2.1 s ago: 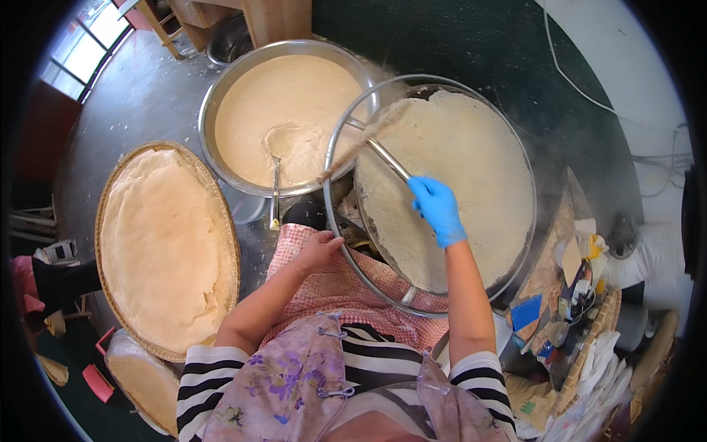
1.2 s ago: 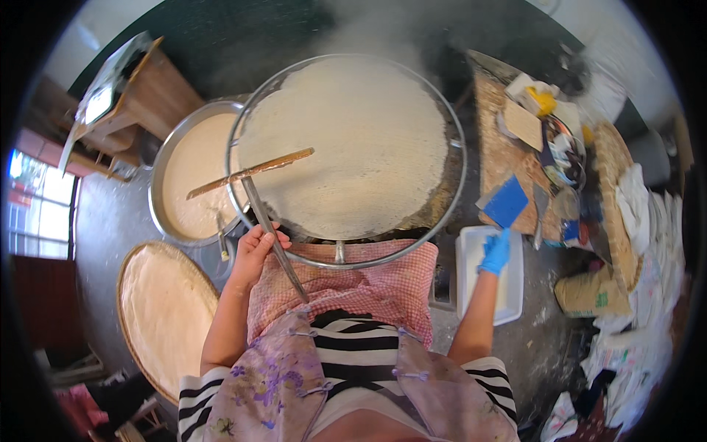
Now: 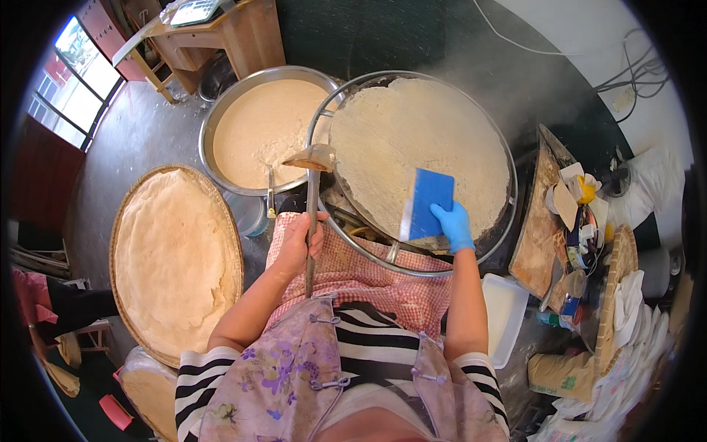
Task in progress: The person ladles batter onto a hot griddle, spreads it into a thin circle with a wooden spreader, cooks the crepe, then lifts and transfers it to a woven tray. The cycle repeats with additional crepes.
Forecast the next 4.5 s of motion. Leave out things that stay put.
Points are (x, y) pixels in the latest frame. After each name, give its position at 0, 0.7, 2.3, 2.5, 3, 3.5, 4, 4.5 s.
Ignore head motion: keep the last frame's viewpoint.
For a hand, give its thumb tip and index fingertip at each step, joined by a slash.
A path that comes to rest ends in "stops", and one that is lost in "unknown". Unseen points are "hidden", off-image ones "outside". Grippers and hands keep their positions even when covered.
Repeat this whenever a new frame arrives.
T-shaped wooden spreader with metal handle: (314, 177) (384, 208) (323, 182) (334, 176) (424, 190) (443, 187) (385, 172) (372, 175)
blue rectangular scraper: (429, 204) (433, 258) (387, 239) (386, 230) (463, 236) (473, 234) (459, 263) (465, 233)
left hand: (306, 211)/(327, 217) (349, 228)/(351, 248) (304, 218)/(321, 233) (315, 217)/(329, 230) (388, 225)/(392, 238) (405, 219)/(415, 234) (358, 210)/(368, 222) (346, 212)/(358, 224)
right hand: (435, 205)/(439, 203) (448, 254)/(437, 243) (384, 243)/(384, 229) (384, 239)/(380, 226) (473, 269)/(471, 239) (484, 254)/(482, 237) (454, 275)/(453, 264) (478, 253)/(471, 240)

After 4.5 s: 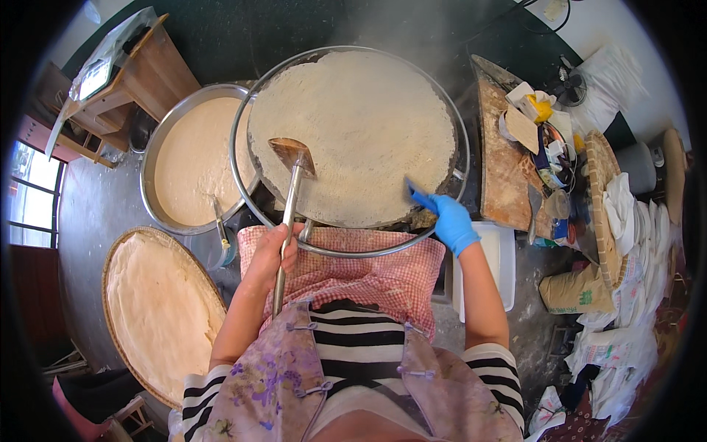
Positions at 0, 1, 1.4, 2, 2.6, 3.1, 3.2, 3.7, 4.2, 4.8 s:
T-shaped wooden spreader with metal handle: (296, 175) (275, 173) (256, 182) (226, 186) (235, 184) (239, 185) (239, 184) (235, 190) (232, 193) (232, 195)
blue rectangular scraper: (420, 196) (415, 207) (454, 150) (448, 120) (448, 160) (437, 183) (425, 197) (448, 166) (439, 162) (409, 207)
left hand: (283, 223)/(302, 228) (276, 229)/(287, 228) (270, 237)/(273, 240) (248, 229)/(246, 246) (254, 226)/(253, 240) (259, 228)/(260, 238) (260, 229)/(260, 239) (258, 233)/(256, 242) stops
right hand: (441, 210)/(429, 199) (435, 224)/(422, 206) (468, 169)/(463, 155) (459, 139)/(452, 127) (464, 176)/(454, 160) (453, 196)/(441, 187) (444, 210)/(434, 200) (461, 187)/(452, 169) (452, 183)/(446, 167) (434, 218)/(419, 205)

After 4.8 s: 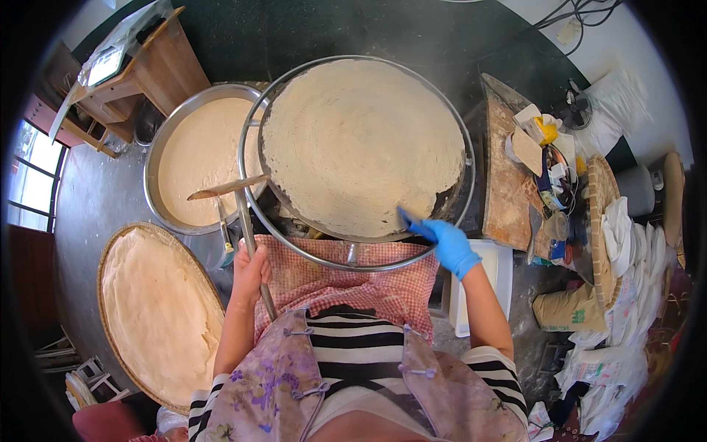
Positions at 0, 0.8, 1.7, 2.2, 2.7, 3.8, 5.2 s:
T-shaped wooden spreader with metal handle: (241, 200) (230, 206) (224, 211) (222, 212) (218, 217) (233, 208) (243, 199)
blue rectangular scraper: (414, 223) (370, 190) (360, 227) (353, 195) (334, 180) (438, 166) (405, 225)
left hand: (264, 245)/(263, 251) (256, 250)/(254, 253) (251, 253)/(249, 261) (249, 255)/(248, 258) (246, 259)/(246, 264) (255, 251)/(253, 260) (264, 244)/(261, 254)
right hand: (438, 236)/(424, 221) (392, 201)/(378, 188) (367, 231)/(358, 225) (360, 207)/(350, 195) (353, 194)/(340, 183) (448, 185)/(443, 171) (419, 234)/(419, 223)

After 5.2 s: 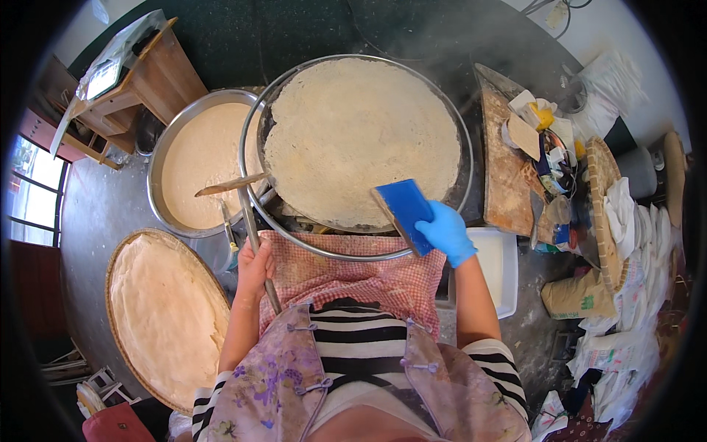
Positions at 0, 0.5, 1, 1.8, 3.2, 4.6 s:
T-shaped wooden spreader with metal handle: (244, 197) (253, 196) (255, 197) (251, 199) (480, 222) hidden
blue rectangular scraper: (405, 214) (462, 222) (414, 236) (403, 186) (458, 281) (439, 181)
left hand: (267, 239)/(265, 250) (274, 242)/(272, 250) (275, 242)/(273, 250) (272, 245)/(270, 253) (354, 266)/(360, 259) (272, 217)/(280, 223)
right hand: (420, 223)/(419, 212) (469, 226)/(477, 220) (414, 254)/(413, 246) (418, 207)/(412, 193) (460, 293)/(450, 283) (448, 184)/(450, 181)

